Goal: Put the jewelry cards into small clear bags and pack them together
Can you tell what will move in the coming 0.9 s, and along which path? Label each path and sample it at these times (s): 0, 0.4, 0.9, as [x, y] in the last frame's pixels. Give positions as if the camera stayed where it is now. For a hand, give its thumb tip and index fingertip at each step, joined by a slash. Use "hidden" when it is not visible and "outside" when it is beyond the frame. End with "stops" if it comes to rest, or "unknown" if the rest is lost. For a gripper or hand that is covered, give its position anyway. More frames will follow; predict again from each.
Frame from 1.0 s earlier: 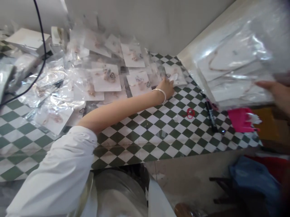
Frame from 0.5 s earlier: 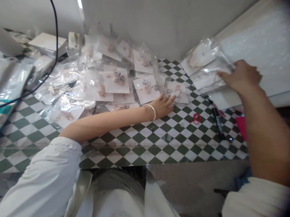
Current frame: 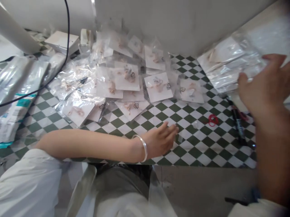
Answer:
left hand: [164, 144]/[173, 140] [123, 155]/[133, 148] [75, 158]/[89, 153]
right hand: [234, 73]/[266, 54] [169, 98]/[172, 83] [165, 100]/[167, 88]

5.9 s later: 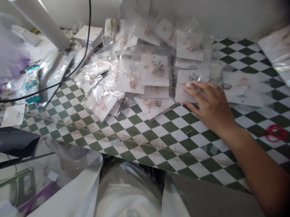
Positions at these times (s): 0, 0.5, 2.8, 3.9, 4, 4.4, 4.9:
large clear bag with printed warning: hidden hidden [177, 111] outside outside [212, 147] [221, 145]
right hand: [183, 101]/[184, 87] [187, 100]/[187, 83] [243, 66]/[251, 32] unknown

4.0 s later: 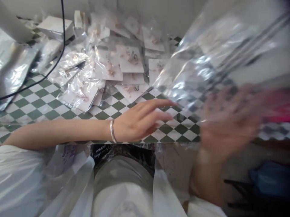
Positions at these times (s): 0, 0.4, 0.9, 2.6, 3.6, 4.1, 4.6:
large clear bag with printed warning: [222, 66] [179, 112] [184, 110] [183, 113] [186, 112] [187, 115] [186, 108]
left hand: [159, 127]/[174, 125] [159, 133]/[170, 110] [147, 105]/[167, 113] [167, 122]/[173, 118] [162, 124]/[180, 129] [160, 123]/[174, 120] [155, 122]/[181, 115]
right hand: [239, 116]/[253, 86] [200, 143]/[216, 122] [178, 140]/[173, 129] [167, 136]/[163, 124] [227, 42]/[205, 65] unknown

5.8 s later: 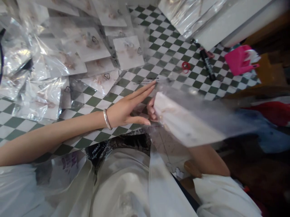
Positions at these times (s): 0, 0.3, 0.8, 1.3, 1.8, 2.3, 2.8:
large clear bag with printed warning: [170, 90] [172, 98] [175, 97] [169, 90] [157, 77] [161, 81] [165, 76]
jewelry card in small clear bag: [186, 121] [151, 131] [163, 118] [166, 80] [150, 57] [153, 51] [160, 50]
left hand: [147, 120]/[161, 86] [147, 115]/[166, 100] [142, 102]/[164, 84] [146, 123]/[179, 110] [145, 118]/[181, 105] [141, 127]/[179, 124] [155, 108]/[190, 81]
right hand: [156, 102]/[149, 105] [151, 108]/[146, 92] [165, 123]/[160, 112] [162, 87]/[153, 75] [158, 73]/[144, 60] [155, 73]/[144, 57] [166, 117]/[159, 105]

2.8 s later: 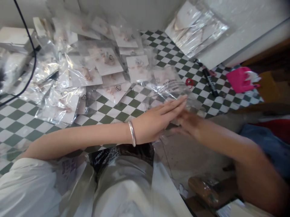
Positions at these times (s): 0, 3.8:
left hand: [161, 120]/[194, 100] [162, 132]/[181, 116]
right hand: [172, 129]/[165, 117] [150, 46]/[147, 39]

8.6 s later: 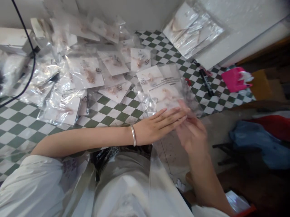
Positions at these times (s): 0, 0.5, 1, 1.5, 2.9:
jewelry card in small clear bag: [168, 98] [144, 83] [146, 76] [150, 76] [144, 76]
left hand: [159, 125]/[185, 117] [156, 127]/[186, 116] [158, 98]/[171, 84] [156, 103]/[158, 73] [162, 101]/[173, 88]
right hand: [184, 116]/[179, 107] [154, 119]/[163, 102] unknown

